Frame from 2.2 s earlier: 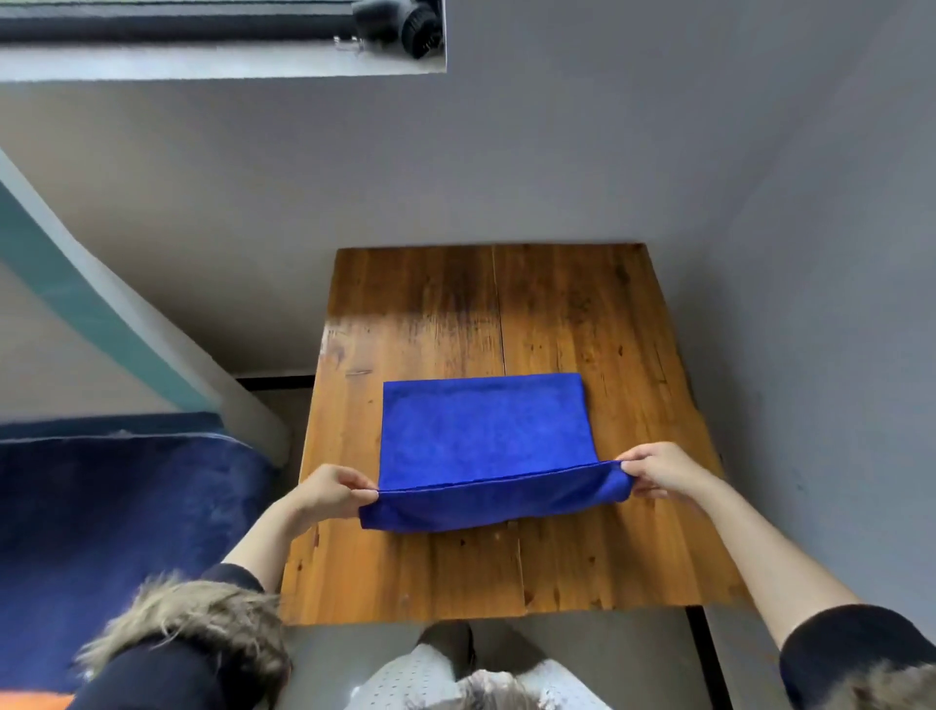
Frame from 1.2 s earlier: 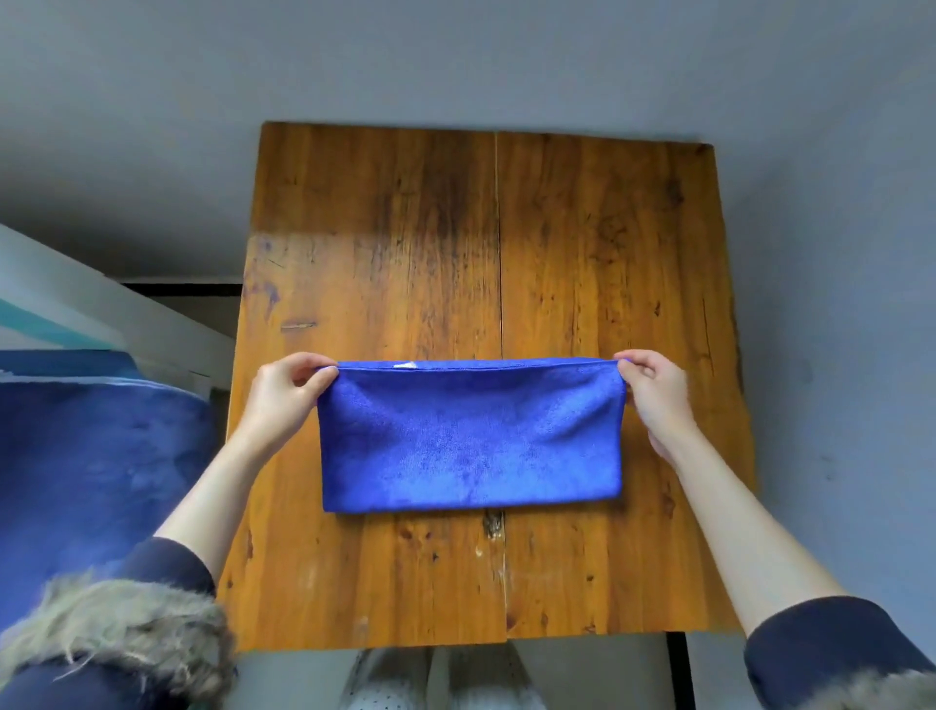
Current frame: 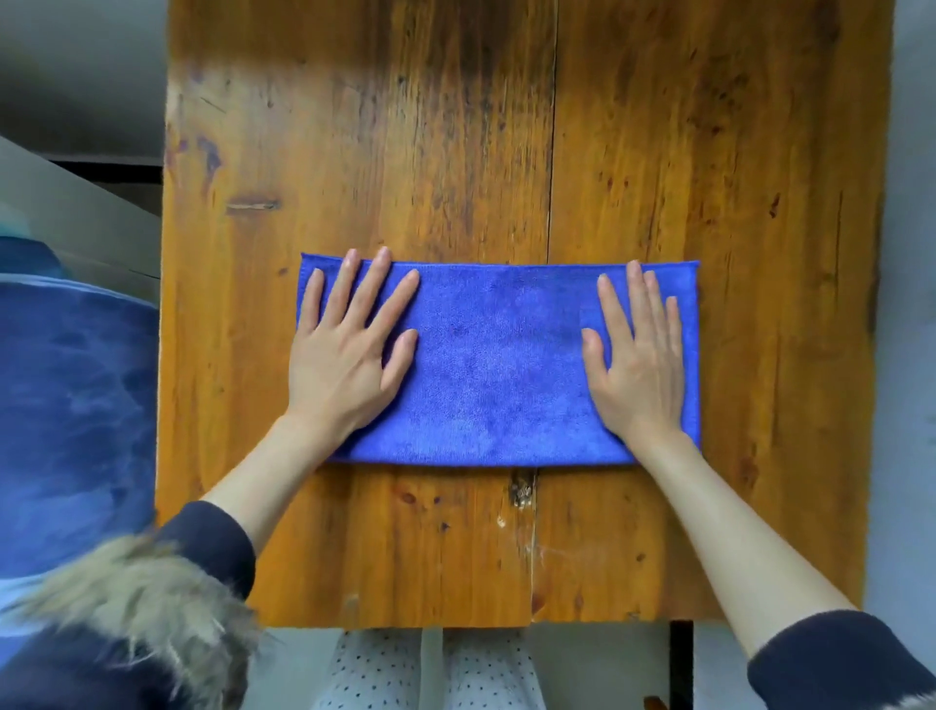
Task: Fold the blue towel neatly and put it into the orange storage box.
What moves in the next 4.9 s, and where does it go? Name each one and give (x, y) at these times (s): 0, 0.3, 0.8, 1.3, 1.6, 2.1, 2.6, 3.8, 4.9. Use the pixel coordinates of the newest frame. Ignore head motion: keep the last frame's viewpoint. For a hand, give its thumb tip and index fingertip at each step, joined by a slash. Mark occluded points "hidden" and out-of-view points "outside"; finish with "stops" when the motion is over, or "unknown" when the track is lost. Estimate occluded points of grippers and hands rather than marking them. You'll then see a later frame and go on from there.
blue towel: (500, 363) (500, 363) (500, 363) (510, 365) (499, 361) (451, 348) (527, 372) (556, 370) (545, 366)
left hand: (407, 329)/(407, 276) (412, 348)/(408, 285) (360, 383)/(367, 337) (323, 364)/(314, 366) (311, 352)/(305, 360) (268, 282)/(279, 278) (460, 334)/(467, 310) (545, 372)/(552, 331) (538, 351)/(555, 291)
right hand: (590, 325)/(605, 274) (598, 325)/(620, 273) (585, 383)/(619, 330) (443, 393)/(456, 338) (438, 389)/(454, 333) (455, 369)/(483, 319) (563, 369)/(553, 339) (627, 382)/(631, 397) (569, 348)/(600, 297)

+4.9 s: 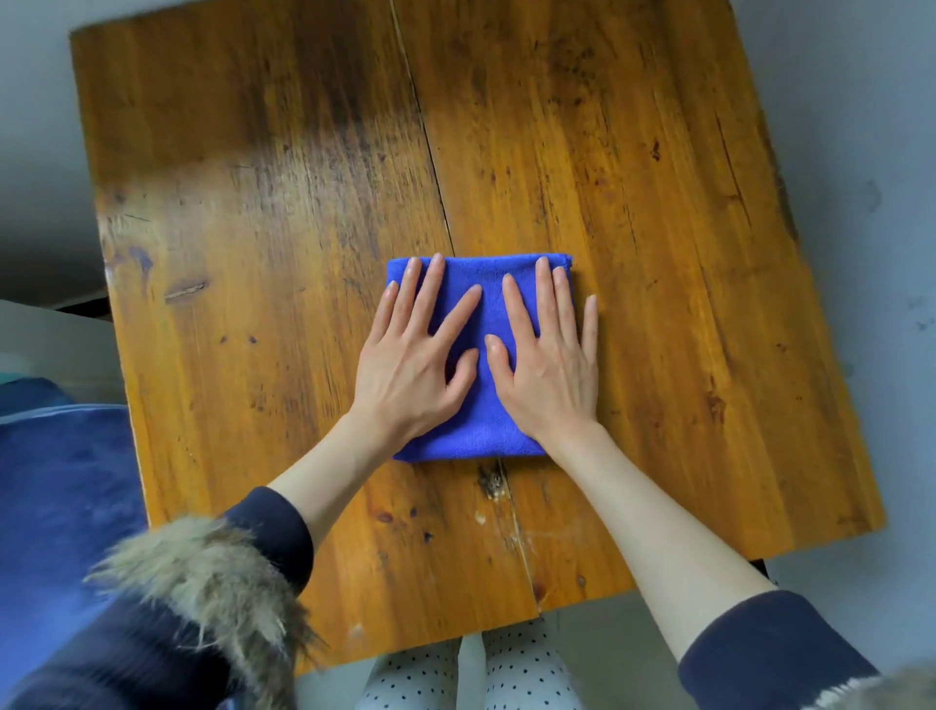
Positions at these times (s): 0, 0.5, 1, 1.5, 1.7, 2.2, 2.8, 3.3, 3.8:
blue towel: (480, 356) (480, 356) (480, 356) (482, 359) (482, 360) (482, 377) (383, 432) outside outside
left hand: (467, 346)/(467, 286) (471, 362)/(470, 299) (472, 398)/(473, 342) (402, 349)/(381, 318) (412, 347)/(396, 331) (410, 372)/(407, 356) (266, 494)/(260, 472) outside outside
right hand: (496, 335)/(513, 280) (512, 337)/(531, 285) (507, 384)/(518, 333) (560, 339)/(573, 347) (552, 337)/(565, 371) (550, 358)/(547, 363) (446, 395)/(440, 363) outside outside

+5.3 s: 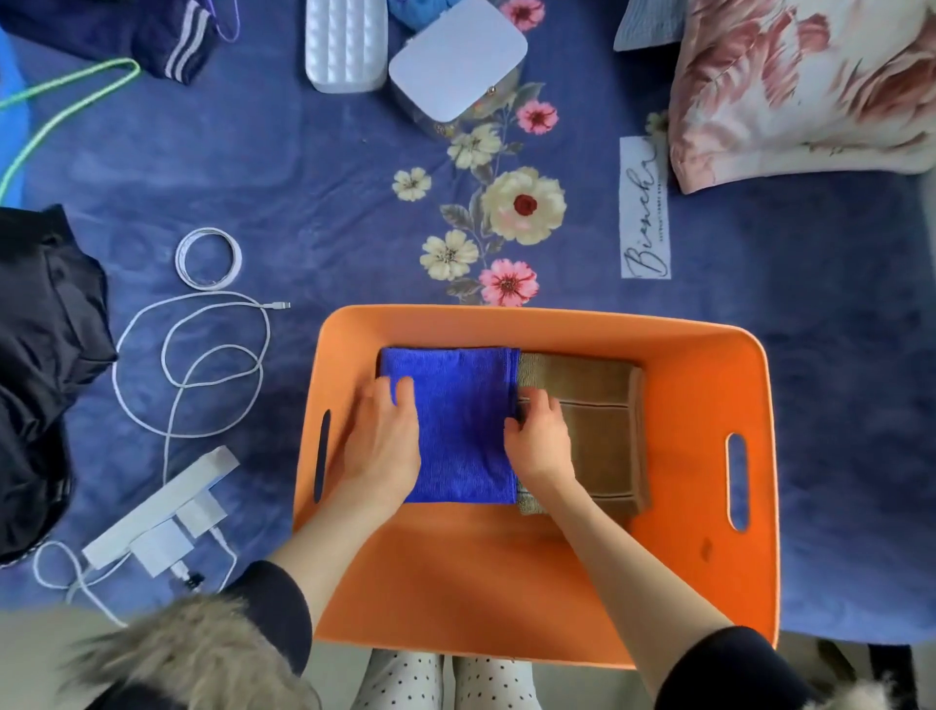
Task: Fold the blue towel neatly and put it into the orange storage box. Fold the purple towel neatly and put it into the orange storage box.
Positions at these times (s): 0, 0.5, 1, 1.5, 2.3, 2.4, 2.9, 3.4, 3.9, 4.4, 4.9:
left hand: (405, 432)/(400, 372) (440, 477)/(437, 369) (457, 454)/(452, 381) (746, 563)/(749, 430) unknown
right hand: (509, 422)/(519, 395) (484, 472)/(482, 374) (502, 447)/(532, 372) outside unknown

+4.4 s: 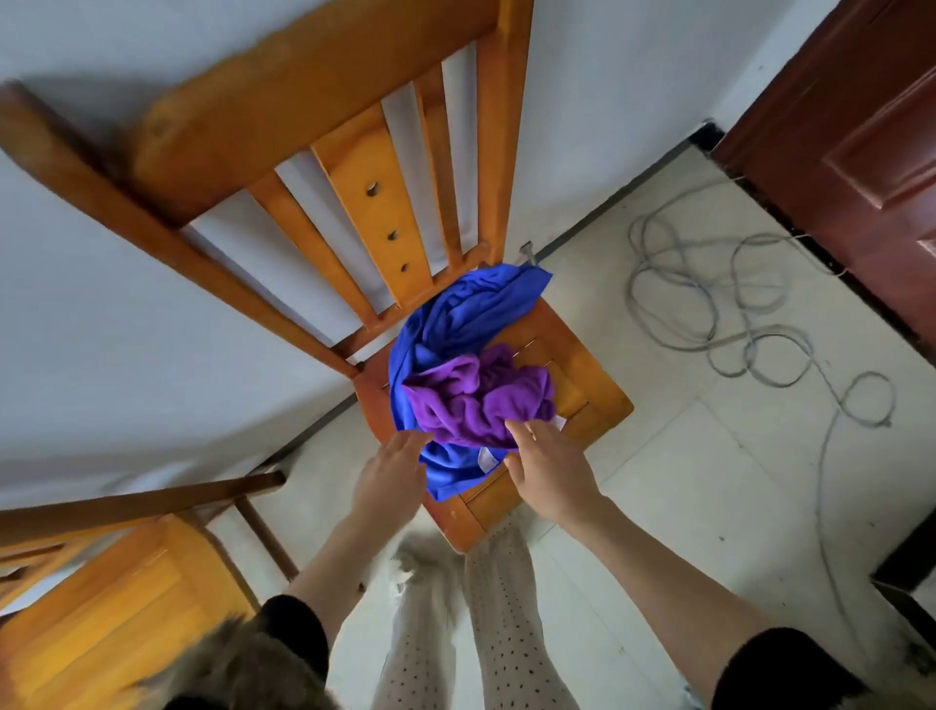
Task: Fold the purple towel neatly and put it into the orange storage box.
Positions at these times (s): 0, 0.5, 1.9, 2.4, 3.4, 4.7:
purple towel: (478, 398) (483, 398) (526, 108) outside hidden hidden
right hand: (505, 453)/(508, 417) (474, 449)/(482, 420) unknown

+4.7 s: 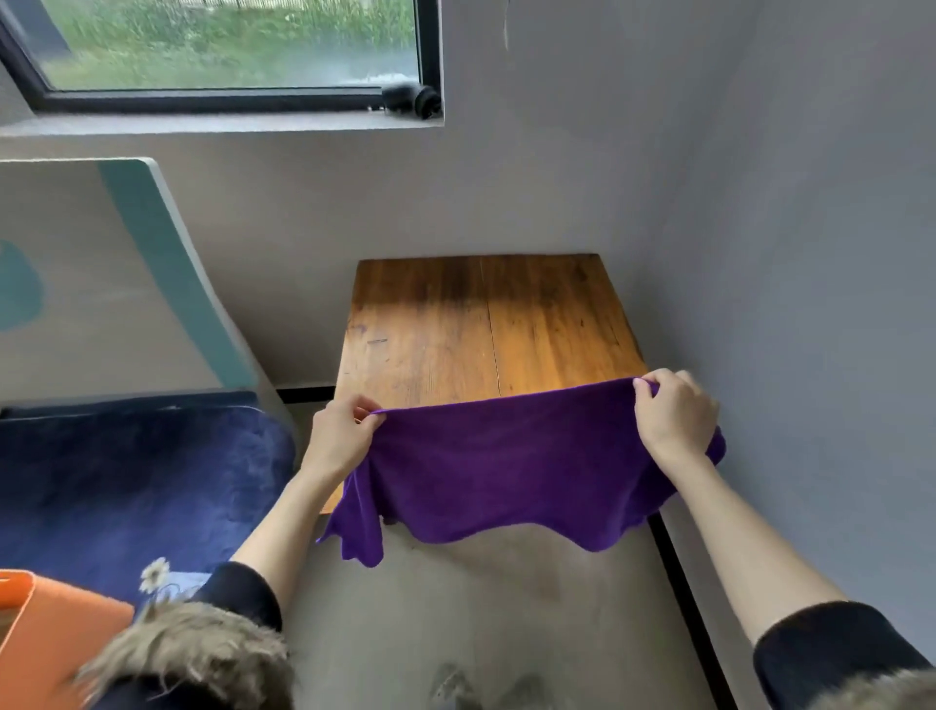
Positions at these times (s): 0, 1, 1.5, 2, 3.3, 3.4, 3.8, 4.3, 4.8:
purple towel: (509, 463) (521, 369) (518, 370) (482, 360) (484, 376) stops
left hand: (380, 412)/(383, 414) (439, 297)/(441, 298) (411, 378)/(397, 375) (352, 337)/(353, 343) (409, 370)/(404, 350) (407, 370)/(401, 350) (469, 398)/(466, 372) (551, 433)/(546, 389) (588, 373)/(581, 357)
right hand: (648, 374)/(650, 379) (572, 283)/(574, 280) (459, 365)/(466, 346) (440, 392)/(455, 355) (430, 387)/(448, 348) (438, 381)/(454, 346) (531, 380)/(543, 360) (612, 394)/(625, 382) (653, 390)/(662, 388)

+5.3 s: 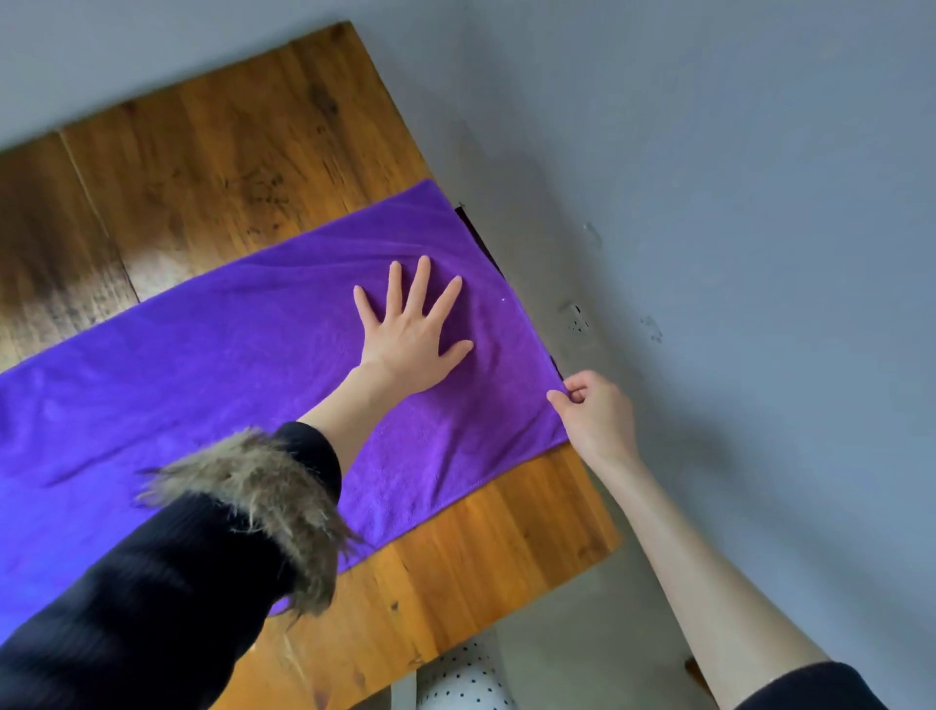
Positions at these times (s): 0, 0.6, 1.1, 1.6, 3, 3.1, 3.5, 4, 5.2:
purple towel: (256, 403) (249, 369) (324, 420) (209, 483) (243, 463) (254, 460) (305, 533) (324, 538) (344, 526)
left hand: (470, 339)/(455, 274) (479, 316)/(480, 311) (386, 167)/(401, 169) (80, 297)/(95, 289) (28, 540)/(2, 502) (50, 515)/(20, 467) (165, 486)/(156, 413) (121, 520)/(116, 491) (45, 561)/(50, 558)
right hand: (555, 387)/(561, 384) (576, 367)/(568, 365) (662, 263)/(650, 260) (278, 459)/(270, 459) (167, 476)/(164, 402) (187, 473)/(197, 404) (324, 519)/(362, 513) (297, 436)/(309, 420) (270, 349)/(294, 336)

